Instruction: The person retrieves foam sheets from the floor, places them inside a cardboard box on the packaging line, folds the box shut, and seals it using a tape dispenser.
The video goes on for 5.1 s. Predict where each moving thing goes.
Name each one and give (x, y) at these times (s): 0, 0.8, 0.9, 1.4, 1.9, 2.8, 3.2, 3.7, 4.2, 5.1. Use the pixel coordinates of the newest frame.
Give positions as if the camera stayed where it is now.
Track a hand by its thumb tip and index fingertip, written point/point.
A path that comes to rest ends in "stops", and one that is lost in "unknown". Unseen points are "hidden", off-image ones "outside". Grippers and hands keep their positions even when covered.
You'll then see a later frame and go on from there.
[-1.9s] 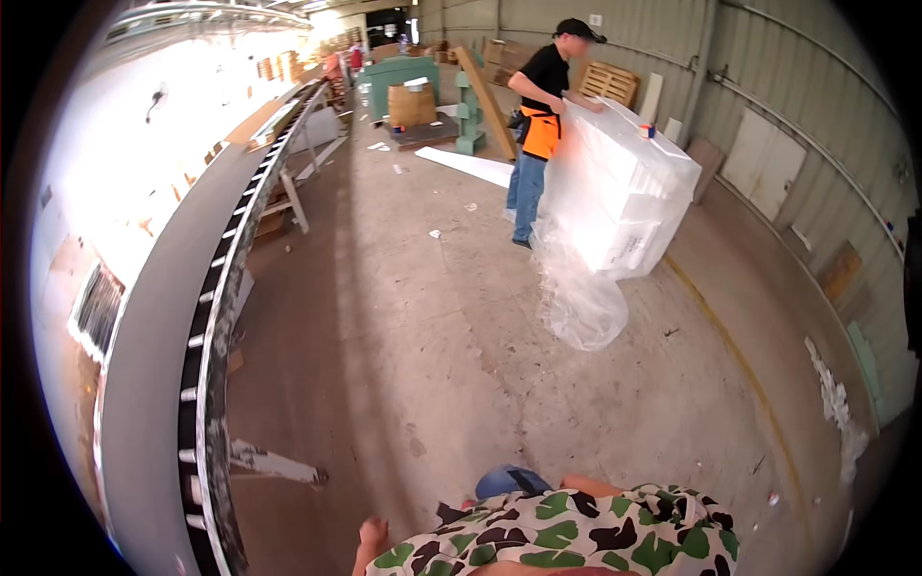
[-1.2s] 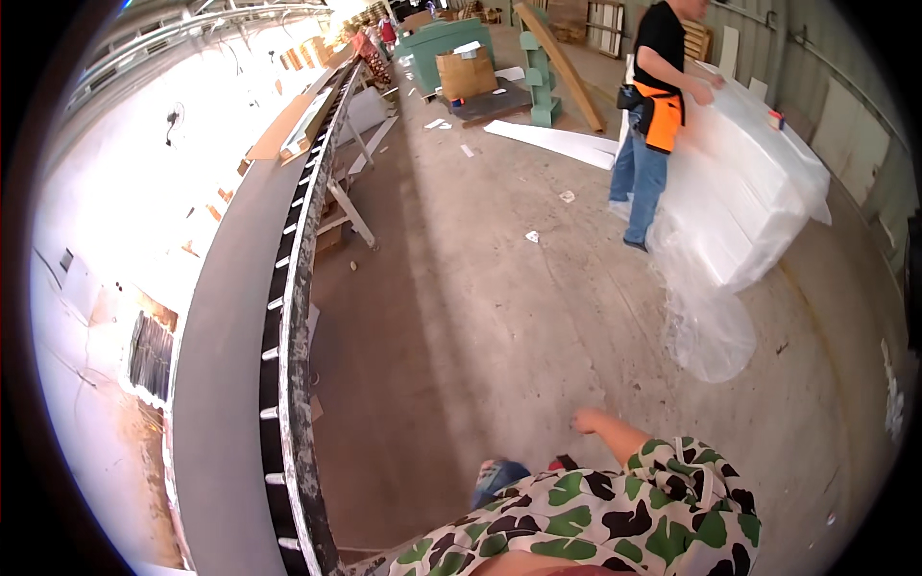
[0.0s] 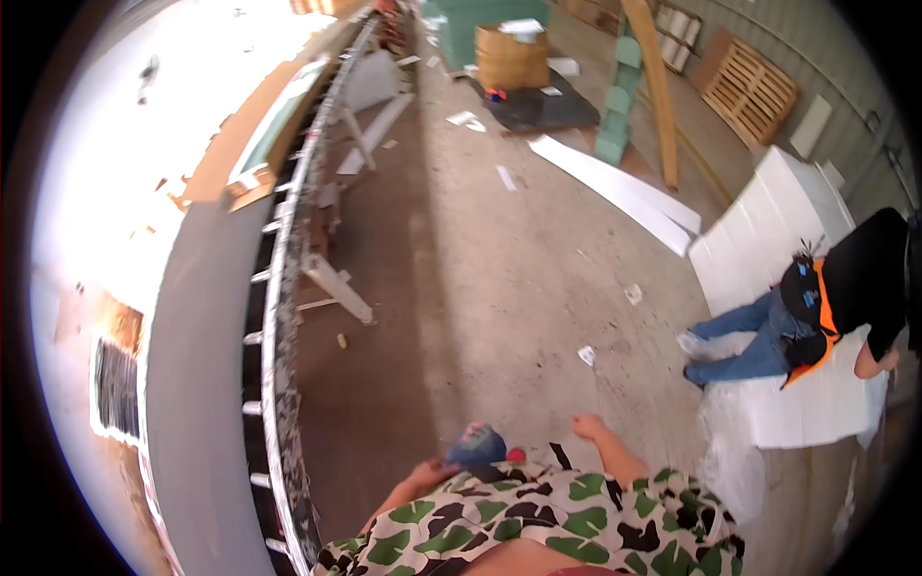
long white foam sheet: (612, 190) (612, 190) (612, 190) (612, 190) (612, 190) (557, 164) (526, 134) (468, 111) (408, 83) (284, 113)
long white foam sheet: (651, 194) (651, 194) (651, 194) (651, 194) (651, 194) (624, 186) (590, 151) (551, 121) (462, 28) (401, 31)
left hand: (453, 468)/(446, 465) (497, 213)/(489, 214) (521, 206)/(514, 211) (581, 152)/(584, 157) (594, 189)/(591, 195) (583, 172)/(582, 180) (544, 142)/(542, 151) (486, 118)/(486, 129) (401, 105)/(399, 114) (263, 148)/(266, 153)
right hand: (567, 424)/(570, 425) (614, 340)/(617, 346) (627, 301)/(631, 307) (631, 170)/(632, 172) (633, 184)/(632, 182) (626, 168)/(626, 166) (629, 138)/(626, 135) (600, 120)/(599, 119) (501, 49)/(502, 46) (431, 38)/(433, 35)

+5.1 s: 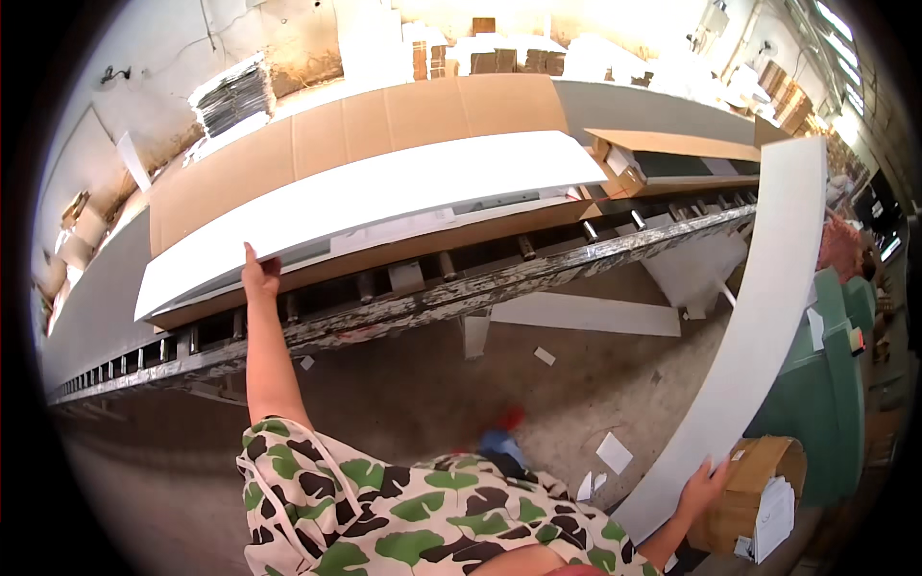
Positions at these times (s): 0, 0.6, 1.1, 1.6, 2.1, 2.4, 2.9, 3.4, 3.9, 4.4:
long white foam sheet: (367, 199) (383, 214) (478, 162) stops
long white foam sheet: (752, 338) (741, 274) (771, 273) (625, 163) (656, 178) (652, 168) (636, 177) (634, 189) (633, 203) (647, 189)
long brown Dozily cardboard box: (680, 161) (680, 161) (680, 161) (680, 161) (666, 130) (659, 145) (647, 147) (609, 196) stops
left hand: (244, 243)/(258, 243) (241, 263)/(239, 274) (454, 151)/(454, 137) (584, 135)/(573, 120) (580, 95)/(566, 94) (552, 125)/(553, 112) (589, 144)/(571, 114) (588, 167)/(573, 154) (638, 173)/(624, 164) (655, 182)/(652, 164)
right hand: (710, 460)/(726, 453) (720, 343)/(729, 341) (762, 312)/(770, 311) (779, 227)/(779, 208) (747, 164)/(742, 154) (740, 157)/(732, 148) (711, 169)/(702, 160) (709, 181)/(701, 173) (690, 180)/(684, 173) (682, 182)/(679, 175)

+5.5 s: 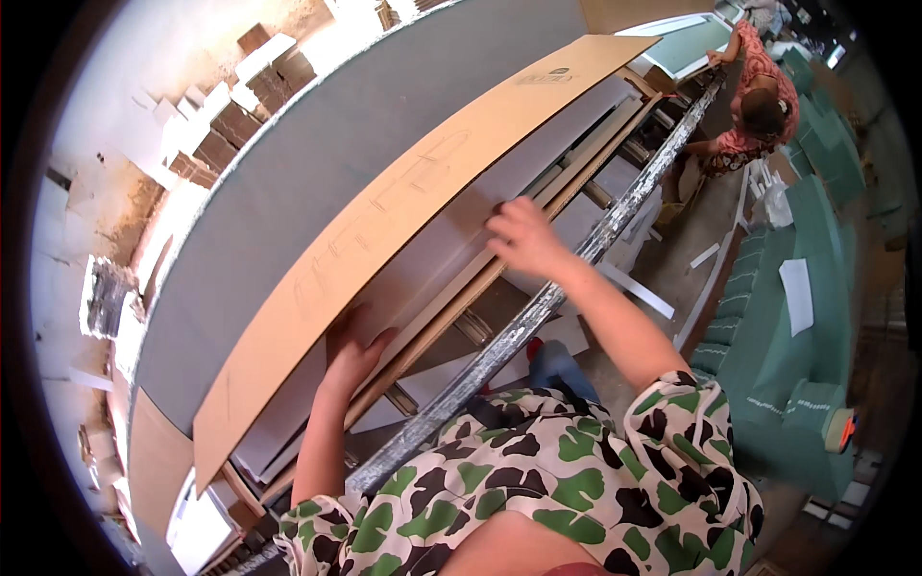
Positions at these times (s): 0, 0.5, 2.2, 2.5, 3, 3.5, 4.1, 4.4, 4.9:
long white foam sheet: (432, 256) (497, 192) (482, 217) (470, 231) (451, 257) (351, 304) (342, 327) (305, 382) (288, 410)
long brown Dozily cardboard box: (403, 230) (403, 230) (422, 237) (417, 255) (403, 292) (357, 259) (365, 274) (348, 299) (343, 315)
left hand: (392, 333)/(367, 307) (512, 282)/(465, 232) (457, 269)/(435, 257) (425, 284)/(414, 275) (403, 309)/(381, 301) (412, 251)/(390, 237) (306, 350)/(283, 336) (261, 411)/(242, 404) (232, 451)/(220, 443)
right hand: (496, 244)/(491, 229) (623, 104)/(616, 95) (572, 151)/(559, 137) (556, 161)/(540, 147) (532, 165)/(520, 154) (441, 220)/(429, 207) (456, 211)/(449, 198) (433, 226)/(429, 215) (430, 232)/(434, 219)

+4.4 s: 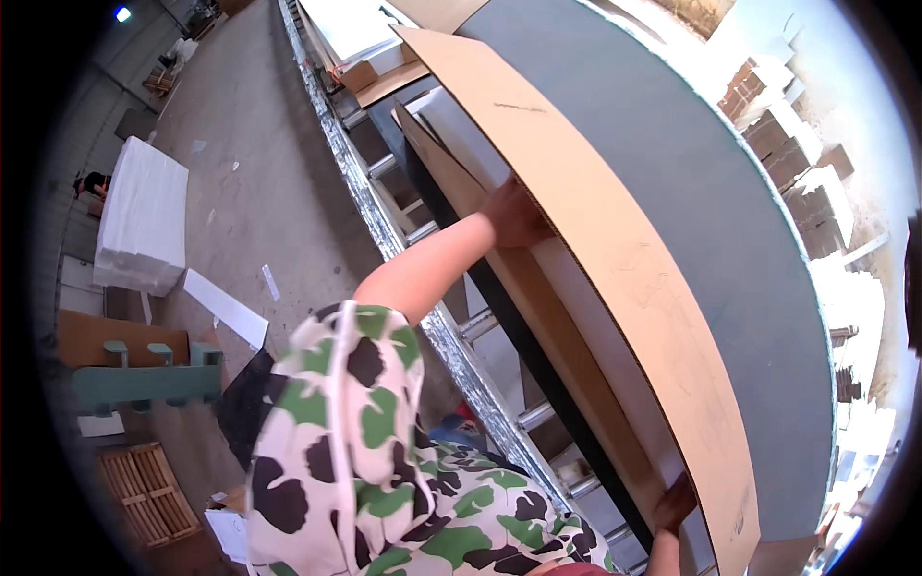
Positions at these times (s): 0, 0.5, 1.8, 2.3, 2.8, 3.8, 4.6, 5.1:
long white foam sheet: (583, 302) (552, 263) (681, 485) (682, 483) (675, 477) hidden hidden hidden
long brown Dozily cardboard box: (612, 281) (588, 247) (696, 433) (698, 444) (688, 442) (664, 425) (656, 420) (655, 398)
left hand: (556, 225)/(565, 193) (495, 142)/(504, 122) (617, 461)/(631, 459) (624, 455)/(652, 444) (623, 456)/(653, 447) (623, 465)/(633, 452) (645, 506)/(677, 493) (641, 509)/(669, 500)
right hand: (684, 476)/(692, 464) (681, 472)/(686, 466) (688, 448)/(696, 435) (687, 502)/(710, 491) (702, 503)/(714, 487) (643, 522)/(687, 497) (673, 502)/(703, 482) (737, 426)/(755, 418)

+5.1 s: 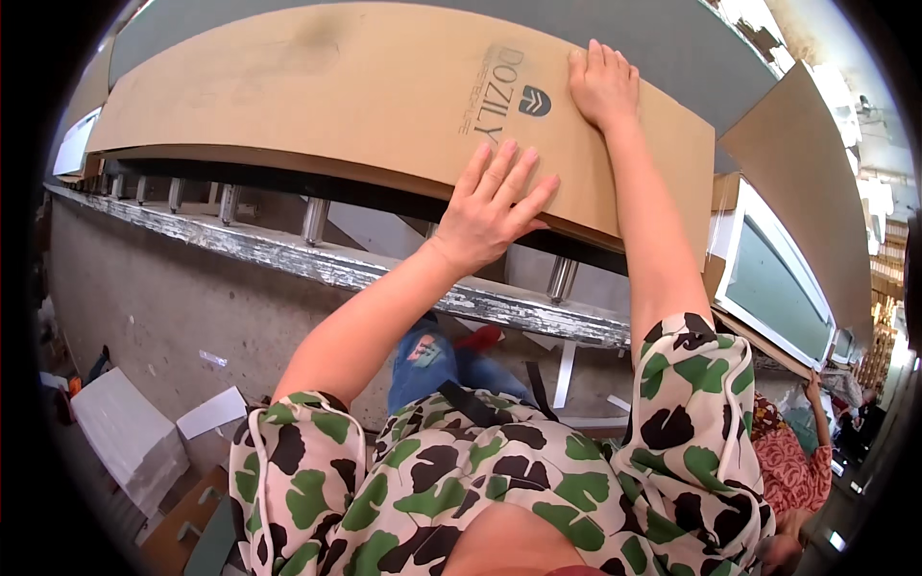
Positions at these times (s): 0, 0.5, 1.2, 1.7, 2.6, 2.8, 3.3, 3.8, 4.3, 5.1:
long brown Dozily cardboard box: (411, 101) (415, 114) (467, 125) (499, 96) (315, 112) (295, 113) (269, 116) (269, 115) (270, 111) (253, 108)
blue and orange tape dispenser: outside outside outside outside (524, 495) (489, 355) (505, 209) (457, 289) (465, 318) (438, 366)
left hand: (539, 224)/(552, 180) (530, 224)/(533, 186) (493, 189)/(526, 150) (488, 158)/(515, 119) (487, 197)/(503, 158) (468, 196)/(496, 166) (456, 200)/(477, 169) (434, 192)/(455, 164) (453, 198)/(465, 142) (294, 166)/(292, 117)
right hand: (574, 57)/(597, 41) (582, 54)/(586, 58) (610, 255)/(611, 240) outside (534, 517)/(546, 483) (513, 377)/(551, 333) (486, 159)/(532, 168) (439, 289)/(489, 267) (455, 302)/(491, 281) (439, 363)/(470, 331)

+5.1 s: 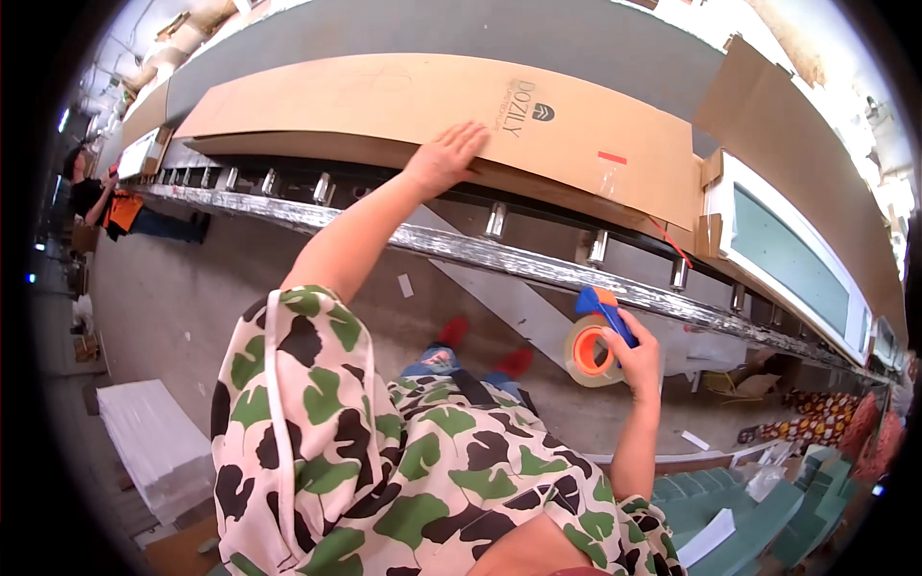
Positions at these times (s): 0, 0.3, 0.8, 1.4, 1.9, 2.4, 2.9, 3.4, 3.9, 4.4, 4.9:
long brown Dozily cardboard box: (439, 118) (427, 116) (368, 109) (354, 108) (349, 105) (361, 106) (313, 103) (279, 110) (271, 110) (281, 104) (291, 109)
blue and orange tape dispenser: (598, 341) (548, 343) (429, 118) (424, 174) (428, 208) (549, 146) (532, 116) (482, 101) stops
left hand: (472, 174)/(484, 131) (472, 173)/(480, 140) (450, 175)/(464, 150) (442, 174)/(449, 157) (432, 167)/(439, 148) (461, 166)/(470, 112) (354, 164)/(347, 137) (285, 169)/(277, 144) (275, 148)/(269, 110) (281, 160)/(285, 115) (284, 157)/(289, 124)
right hand: (604, 334)/(620, 314) (568, 345)/(591, 326) (439, 93)/(499, 95) (435, 179)/(481, 161) (437, 183)/(463, 196) (595, 145)/(591, 140) (546, 106)/(577, 88) (305, 160)/(293, 115) (306, 158)/(296, 120) (268, 127)/(286, 98) (307, 108)/(314, 89)

